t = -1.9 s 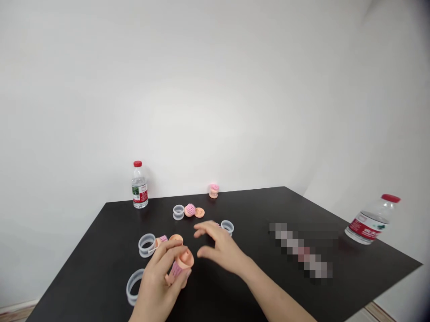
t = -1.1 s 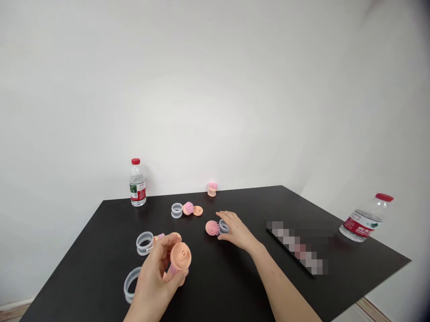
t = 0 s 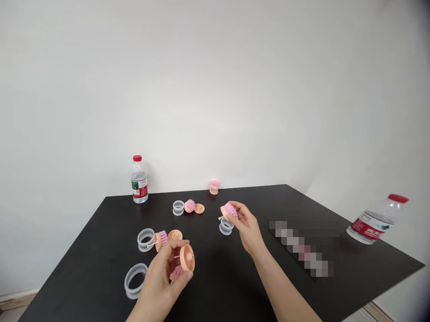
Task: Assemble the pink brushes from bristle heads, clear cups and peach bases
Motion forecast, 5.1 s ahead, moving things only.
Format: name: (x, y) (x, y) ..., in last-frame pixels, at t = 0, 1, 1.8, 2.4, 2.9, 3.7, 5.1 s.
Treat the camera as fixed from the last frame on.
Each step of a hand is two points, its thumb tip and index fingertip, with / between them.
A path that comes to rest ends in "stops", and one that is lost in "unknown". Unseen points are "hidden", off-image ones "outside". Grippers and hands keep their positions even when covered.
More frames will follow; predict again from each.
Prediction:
peach round base: (187, 258) hidden hidden hidden hidden hidden (214, 231)
pink bristle head: (229, 211) (228, 219) (224, 224) (211, 253) (206, 247) (208, 252) (210, 253)
clear plastic cup: (226, 226) (225, 229) (215, 233) (198, 264) (193, 258) (194, 261) (197, 261)
left hand: (192, 268)/(188, 248) (207, 270)/(220, 264) (221, 240)/(217, 223) (208, 270)/(204, 255) (197, 263)/(195, 251) (206, 264)/(199, 249) (194, 261)/(204, 250)
right hand: (226, 215)/(226, 205) (227, 226)/(226, 213) (222, 237)/(222, 217) (209, 278)/(206, 242) (207, 266)/(202, 227) (204, 275)/(203, 244) (200, 275)/(205, 250)

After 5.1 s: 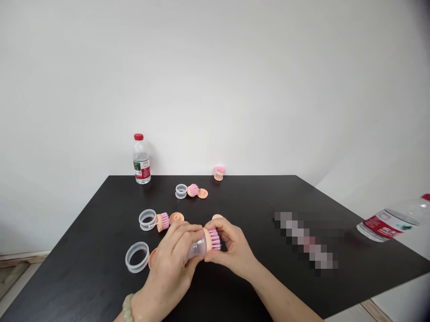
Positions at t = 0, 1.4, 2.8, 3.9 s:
left hand: (195, 246)/(206, 237) (201, 252)/(211, 240) (197, 246)/(200, 230) (190, 243)/(203, 227)
right hand: (200, 261)/(206, 236) (217, 271)/(205, 222) (214, 259)/(212, 209) (202, 250)/(209, 214)

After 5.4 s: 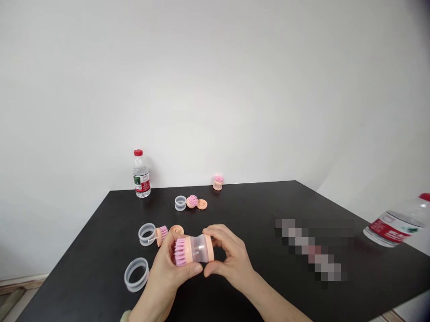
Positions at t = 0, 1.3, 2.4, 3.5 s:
peach round base: (209, 249) (209, 254) (216, 258) (209, 247)
pink bristle head: (183, 251) (181, 252) (195, 270) (187, 264)
clear plastic cup: (198, 249) (197, 253) (210, 259) (202, 252)
left hand: (203, 264)/(187, 245) (201, 257)/(194, 252) (209, 278)/(208, 259) (199, 263)/(193, 244)
right hand: (207, 280)/(203, 233) (211, 281)/(203, 236) (209, 234)/(202, 249) (213, 251)/(200, 234)

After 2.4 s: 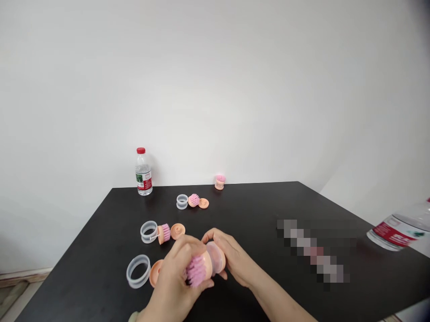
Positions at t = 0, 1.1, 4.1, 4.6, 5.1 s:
peach round base: (219, 257) (212, 247) (219, 186) stops
pink bristle head: (199, 268) (190, 261) (220, 179) stops
clear plastic cup: (214, 259) (205, 250) (219, 183) stops
pink bristle head: (193, 200) (193, 200) (192, 201) (203, 202) (186, 210)
left hand: (211, 276)/(211, 258) (201, 262)/(195, 242) unknown
right hand: (211, 233)/(204, 247) (216, 250)/(203, 233) (189, 207)/(188, 194) (198, 207)/(197, 197) (189, 215)/(180, 211)

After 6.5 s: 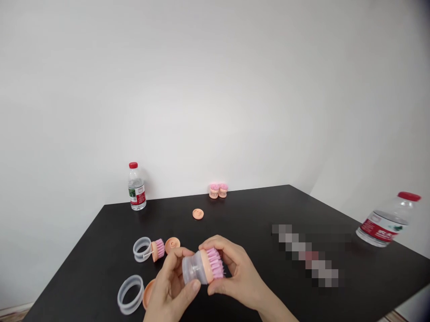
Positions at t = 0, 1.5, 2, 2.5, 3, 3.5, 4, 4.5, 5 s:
pink bristle head: (212, 265) (205, 258) (204, 260) (203, 258) (204, 259) (205, 261) (178, 245) (174, 249) (167, 251)
clear plastic cup: (193, 268) (189, 267) (189, 268) (189, 267) (190, 267) (191, 271) (170, 262) (183, 263) (183, 255)
peach round base: (198, 214) (198, 214) (198, 214) (198, 214) (198, 214) (198, 214) (198, 214) (201, 223) (205, 232)
left hand: (200, 276)/(193, 258) (202, 274)/(189, 257) (200, 272)/(188, 256) (202, 272)/(189, 257) (202, 274)/(191, 259) (200, 276)/(191, 262) (184, 258)/(174, 238) (186, 260)/(176, 242) (182, 257)/(173, 239)
right hand: (205, 300)/(202, 254) (200, 280)/(199, 241) (200, 284)/(198, 238) (202, 283)/(200, 233) (203, 290)/(197, 243) (202, 285)/(199, 245) (206, 242)/(205, 223) (195, 218)/(190, 213) (205, 235)/(200, 230)

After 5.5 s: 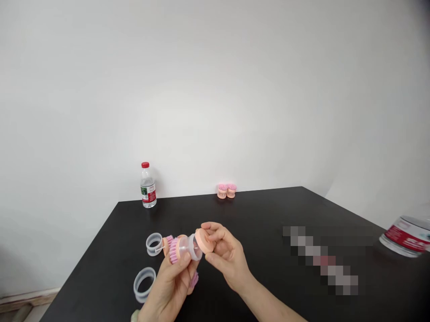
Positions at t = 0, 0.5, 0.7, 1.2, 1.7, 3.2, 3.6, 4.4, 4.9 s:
pink bristle head: (177, 250) (177, 249) (175, 251) (176, 252) (180, 254) (187, 250) (201, 250) (223, 189) (221, 189)
clear plastic cup: (192, 247) (191, 248) (191, 250) (191, 252) (196, 255) (199, 247) hidden hidden (221, 193)
peach round base: (204, 241) (200, 248) (201, 249) (201, 252) (204, 255) (204, 245) hidden hidden (221, 196)
left hand: (191, 250)/(183, 238) (192, 250)/(184, 237) (193, 252)/(184, 238) (197, 256)/(189, 240) (203, 262)/(188, 242) (201, 256)/(187, 245) (205, 265)/(193, 236) (190, 247)/(176, 229) (196, 262)/(195, 244)
right hand: (208, 255)/(210, 244) (198, 263)/(203, 245) (199, 266)/(199, 235) (199, 271)/(198, 238) (203, 260)/(200, 248) (200, 252)/(192, 236) (200, 261)/(196, 244) (212, 194)/(215, 193) (208, 206)/(209, 204)

